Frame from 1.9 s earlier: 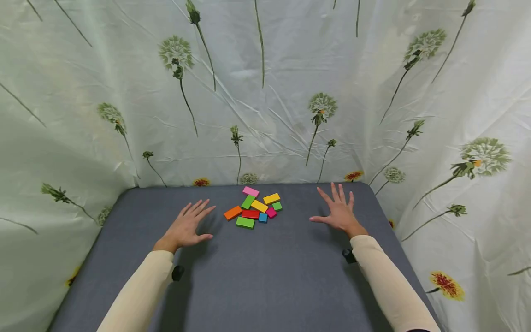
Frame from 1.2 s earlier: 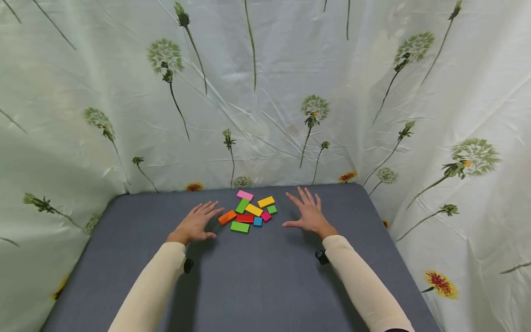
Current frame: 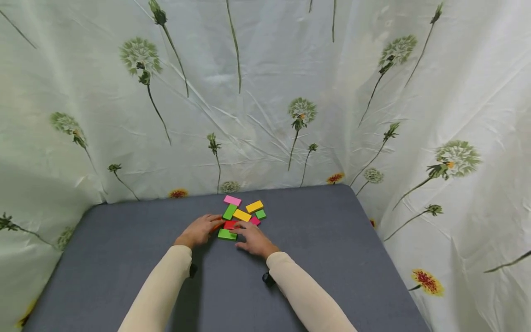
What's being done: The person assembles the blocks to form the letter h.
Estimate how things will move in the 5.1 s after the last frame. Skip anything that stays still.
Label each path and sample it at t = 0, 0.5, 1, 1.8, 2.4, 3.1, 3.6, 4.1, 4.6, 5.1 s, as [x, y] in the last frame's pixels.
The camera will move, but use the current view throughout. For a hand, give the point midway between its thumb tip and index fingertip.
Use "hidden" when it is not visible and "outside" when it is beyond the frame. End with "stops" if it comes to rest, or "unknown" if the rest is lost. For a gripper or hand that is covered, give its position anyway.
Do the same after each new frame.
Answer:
orange rectangular block: [215, 226] [217, 227] [215, 228] [208, 246] [206, 274] [203, 282] [203, 285] stops
left hand: [213, 230] [214, 229] [212, 231] [208, 249] [207, 278] [204, 286] stops

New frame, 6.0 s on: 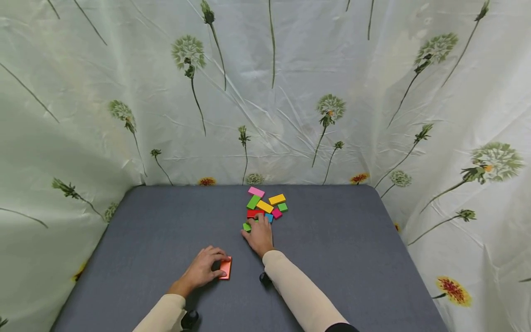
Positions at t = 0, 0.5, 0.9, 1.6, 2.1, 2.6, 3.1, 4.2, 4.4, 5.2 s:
green rectangular block: [248, 226] [251, 229] [251, 227] [251, 228] [239, 236] [230, 243] stops
right hand: [241, 228] [244, 231] [248, 230] [248, 230] [236, 238] [226, 245] [225, 245] [227, 239] [240, 224] [242, 225]

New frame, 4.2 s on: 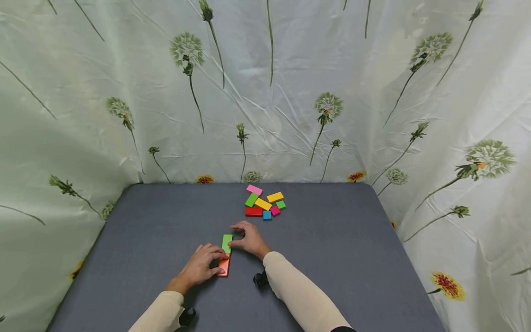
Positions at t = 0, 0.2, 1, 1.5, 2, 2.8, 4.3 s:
red rectangular block: [254, 211] [254, 211] [248, 219] [251, 217] [251, 219] [233, 221] [228, 226]
right hand: [226, 237] [238, 222] [240, 222] [243, 221] [246, 222] [231, 223] [225, 226]

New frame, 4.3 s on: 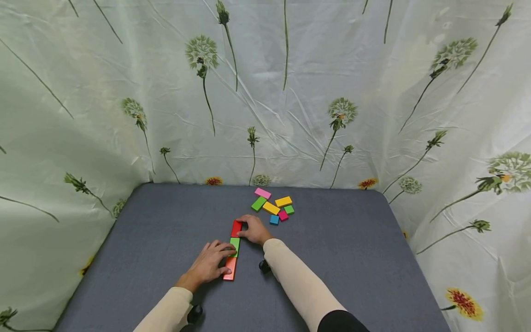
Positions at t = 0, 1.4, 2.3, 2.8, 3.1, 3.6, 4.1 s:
green rectangular block: [259, 204] [259, 204] [257, 204] [243, 209] [240, 211] stops
right hand: [233, 229] [248, 215] [252, 208] [241, 213] [237, 214] stops

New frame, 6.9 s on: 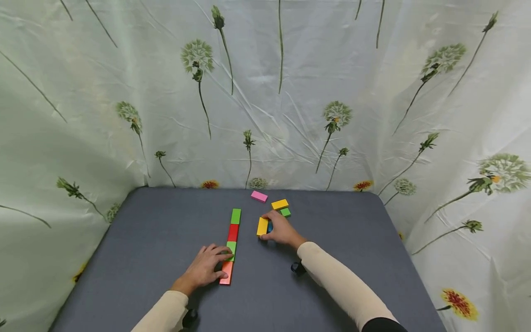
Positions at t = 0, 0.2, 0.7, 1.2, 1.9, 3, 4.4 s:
yellow rectangular block: [262, 226] [268, 236] [274, 257] [272, 266] [272, 267] [272, 273] [271, 274]
right hand: [258, 228] [263, 238] [268, 260] [267, 269] [267, 271] [267, 276] [271, 206]

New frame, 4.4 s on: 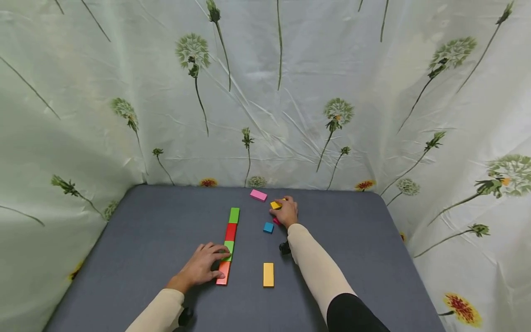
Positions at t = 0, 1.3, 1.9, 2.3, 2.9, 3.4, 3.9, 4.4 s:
yellow rectangular block: [276, 205] [271, 219] [271, 239] [270, 246] [269, 252] stops
right hand: [270, 206] [269, 220] [268, 240] [266, 248] [265, 253] [264, 253] [264, 258] [263, 259]

